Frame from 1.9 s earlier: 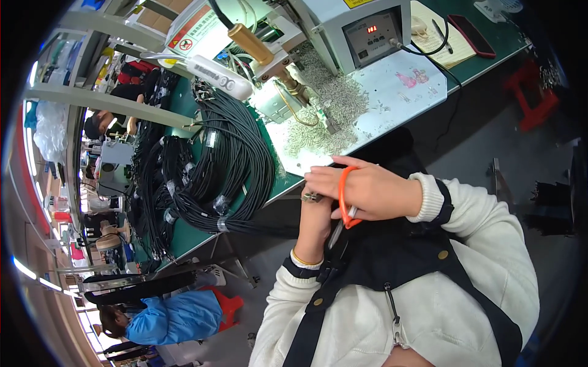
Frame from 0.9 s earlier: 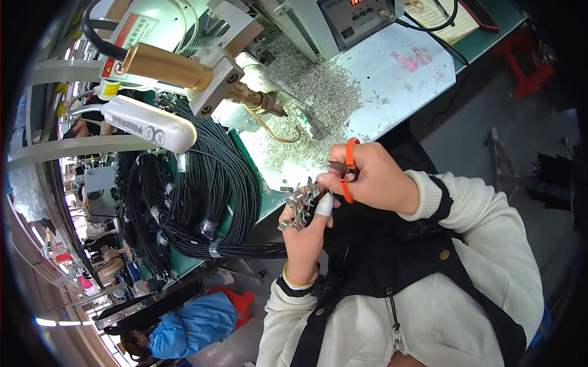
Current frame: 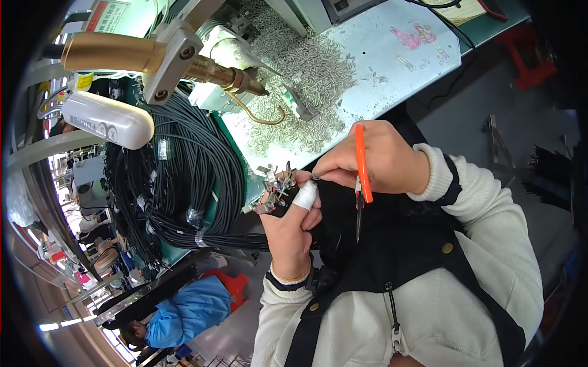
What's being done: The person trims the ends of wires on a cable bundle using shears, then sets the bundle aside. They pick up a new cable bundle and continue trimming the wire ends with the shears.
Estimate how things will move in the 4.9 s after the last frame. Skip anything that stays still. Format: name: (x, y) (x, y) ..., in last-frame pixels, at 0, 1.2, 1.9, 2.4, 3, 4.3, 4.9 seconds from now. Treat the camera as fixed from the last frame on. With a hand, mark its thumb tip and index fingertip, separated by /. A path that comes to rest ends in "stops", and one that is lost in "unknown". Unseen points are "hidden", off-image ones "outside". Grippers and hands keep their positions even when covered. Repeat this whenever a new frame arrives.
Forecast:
orange-handled shears: (361, 183) (353, 166) (335, 181) (325, 89) (306, 79) (346, 141) (355, 201)
black cable bundle with metal connectors: (279, 191) (283, 198) (271, 185) (262, 127) (262, 123) (285, 188) (273, 191)
left hand: (308, 187)/(304, 176) (310, 184)/(292, 177) (298, 179)/(296, 170) (273, 118)/(278, 117) (277, 120)/(280, 114) (318, 182)/(320, 166) (309, 187)/(300, 175)
right hand: (331, 177)/(325, 172) (329, 175)/(334, 168) (333, 193)/(352, 180) (307, 104)/(324, 105) (292, 98)/(303, 102) (320, 164)/(321, 164) (335, 169)/(325, 160)

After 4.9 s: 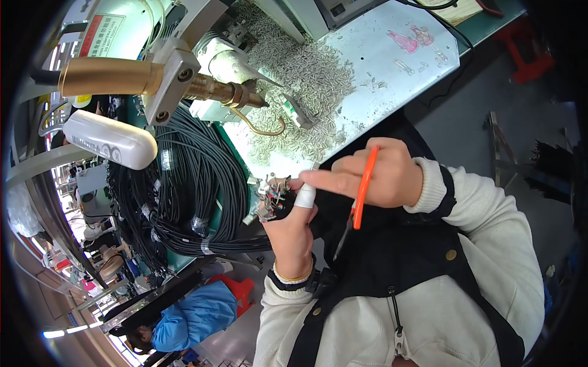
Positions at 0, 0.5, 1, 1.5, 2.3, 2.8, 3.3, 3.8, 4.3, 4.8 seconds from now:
orange-handled shears: (356, 206) (348, 166) (355, 163) (334, 181) (303, 90) (304, 92) (327, 166) (353, 202) (348, 171) (337, 181)
black cable bundle with metal connectors: (276, 198) (281, 205) (275, 192) (265, 192) (257, 134) (255, 133) (285, 186) (263, 201) (283, 206) (261, 199)
left hand: (311, 193)/(302, 182) (312, 184)/(304, 179) (311, 185)/(299, 176) (297, 179)/(289, 171) (273, 126)/(274, 120) (274, 126)/(274, 122) (304, 174)/(296, 158) (302, 186)/(294, 178) (312, 179)/(301, 174) (300, 183)/(289, 177)
right hand: (336, 176)/(326, 168) (321, 175)/(322, 170) (322, 174)/(326, 168) (327, 193)/(345, 182) (292, 109)/(303, 113) (294, 111)/(304, 112) (320, 156)/(312, 142) (327, 171)/(318, 162) (321, 172)/(323, 167) (330, 189)/(346, 176)

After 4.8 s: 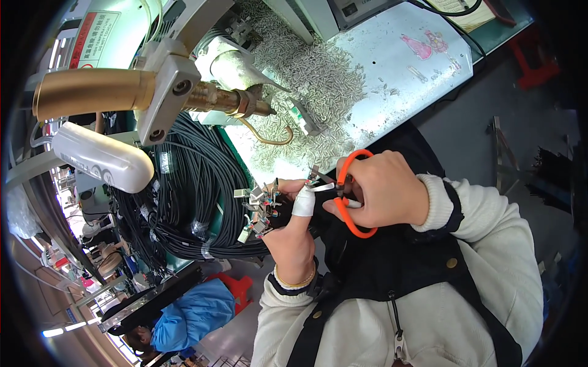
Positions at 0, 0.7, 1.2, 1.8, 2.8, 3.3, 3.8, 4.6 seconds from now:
orange-handled shears: (344, 190) (316, 91) (308, 95) (333, 124) (347, 172) (353, 158) (337, 187) (306, 98)
black cable bundle with metal connectors: (265, 207) (260, 138) (266, 142) (262, 179) (307, 220) (283, 206) (267, 201) (261, 139)
left hand: (305, 191)/(294, 185) (281, 130)/(280, 123) (281, 132)/(280, 126) (291, 163)/(292, 154) (326, 193)/(313, 182) (318, 187)/(303, 179) (301, 184)/(291, 178) (276, 132)/(278, 127)
right hand: (336, 198)/(353, 185) (306, 111)/(316, 114) (305, 115)/(307, 114) (331, 128)/(336, 115) (332, 173)/(334, 167) (326, 176)/(330, 170) (333, 202)/(352, 186) (307, 114)/(310, 106)

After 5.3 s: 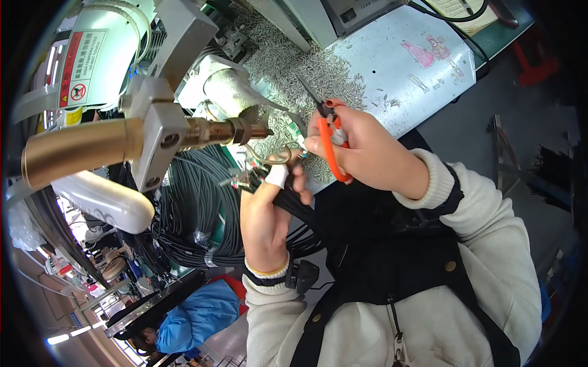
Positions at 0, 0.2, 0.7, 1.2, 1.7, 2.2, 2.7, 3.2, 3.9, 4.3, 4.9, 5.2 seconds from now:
orange-handled shears: (328, 124) (336, 172) (353, 152) (346, 156) (374, 181) (366, 215) (361, 231) (364, 232) (372, 213) (351, 208) (346, 138) (302, 107)
black cable bundle with metal connectors: (254, 178) (275, 205) (294, 209) (304, 211) (288, 214) (289, 224) (290, 215) (291, 221) (286, 222) (277, 223) (262, 156) (256, 154)
left hand: (285, 165)/(290, 155) (302, 192)/(304, 179) (321, 211)/(323, 202) (333, 206)/(324, 196) (318, 216)/(312, 202) (319, 214)/(314, 203) (325, 210)/(320, 202) (329, 214)/(313, 201) (321, 211)/(306, 202) (312, 215)/(302, 207) (284, 151)/(284, 147) (278, 142)/(276, 138)
right hand: (314, 150)/(315, 134) (329, 164)/(333, 146) (325, 172)/(329, 168) (326, 185)/(331, 189) (340, 196)/(327, 182) (347, 205)/(344, 201) (344, 207)/(335, 204) (344, 210)/(340, 206) (342, 206)/(343, 195) (346, 227)/(358, 203) (328, 155)/(341, 149) (303, 126)/(311, 124)

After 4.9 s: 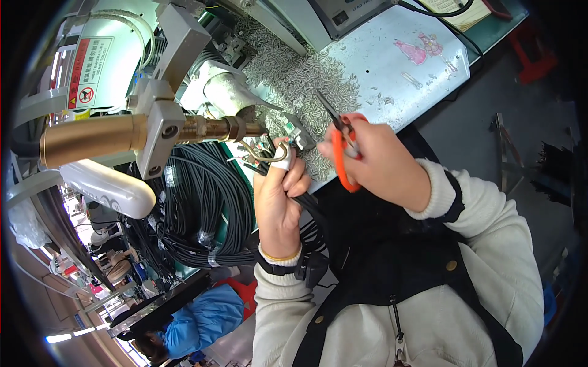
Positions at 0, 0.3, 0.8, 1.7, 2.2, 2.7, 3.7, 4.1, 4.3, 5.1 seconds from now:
orange-handled shears: (343, 136) (300, 107) (300, 111) (345, 148) (308, 107) (301, 113) (342, 147) (346, 205) (343, 200) (327, 153)
black cable bundle with metal connectors: (263, 154) (257, 152) (261, 156) (270, 202) (257, 152) (261, 152) (274, 203) (272, 223) (273, 225) (303, 218)
left hand: (283, 149)/(283, 146) (277, 141)/(276, 138) (279, 143)/(274, 141) (301, 190)/(296, 178) (279, 142)/(279, 139) (278, 141)/(279, 141) (307, 201)/(304, 178) (312, 217)/(308, 198) (315, 221)/(312, 204) (330, 208)/(331, 191)
right hand: (325, 152)/(338, 146) (301, 125)/(309, 124) (301, 130)/(305, 123) (319, 171)/(328, 181) (306, 124)/(311, 123) (301, 129)/(307, 122) (323, 168)/(335, 184) (344, 209)/(351, 184) (356, 201)/(357, 174) (324, 187)/(324, 173)

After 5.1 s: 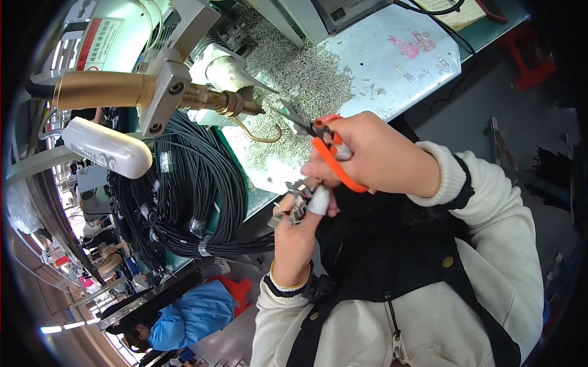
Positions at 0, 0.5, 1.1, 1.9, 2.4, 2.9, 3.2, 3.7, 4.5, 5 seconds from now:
orange-handled shears: (322, 139) (363, 202) (351, 180) (358, 170) (332, 176) (301, 92) (300, 100) (303, 101) (353, 177) (353, 191)
black cable bundle with metal connectors: (296, 204) (280, 198) (284, 196) (281, 201) (267, 187) (254, 137) (257, 140) (249, 142) (277, 195) (279, 211)
left hand: (323, 195)/(325, 178) (307, 201)/(312, 183) (316, 190)/(312, 181) (311, 188)/(298, 182) (297, 174)/(289, 169) (275, 131)/(274, 127) (275, 134)/(274, 130) (278, 136)/(278, 131) (304, 192)/(305, 173) (314, 191)/(301, 182)
right hand: (317, 171)/(318, 159) (338, 184)/(323, 173) (341, 179)/(332, 167) (329, 176)/(332, 167) (332, 189)/(344, 176) (301, 116)/(304, 115) (299, 118)/(304, 115) (301, 119)/(306, 114) (323, 156)/(318, 148) (332, 179)/(328, 171)

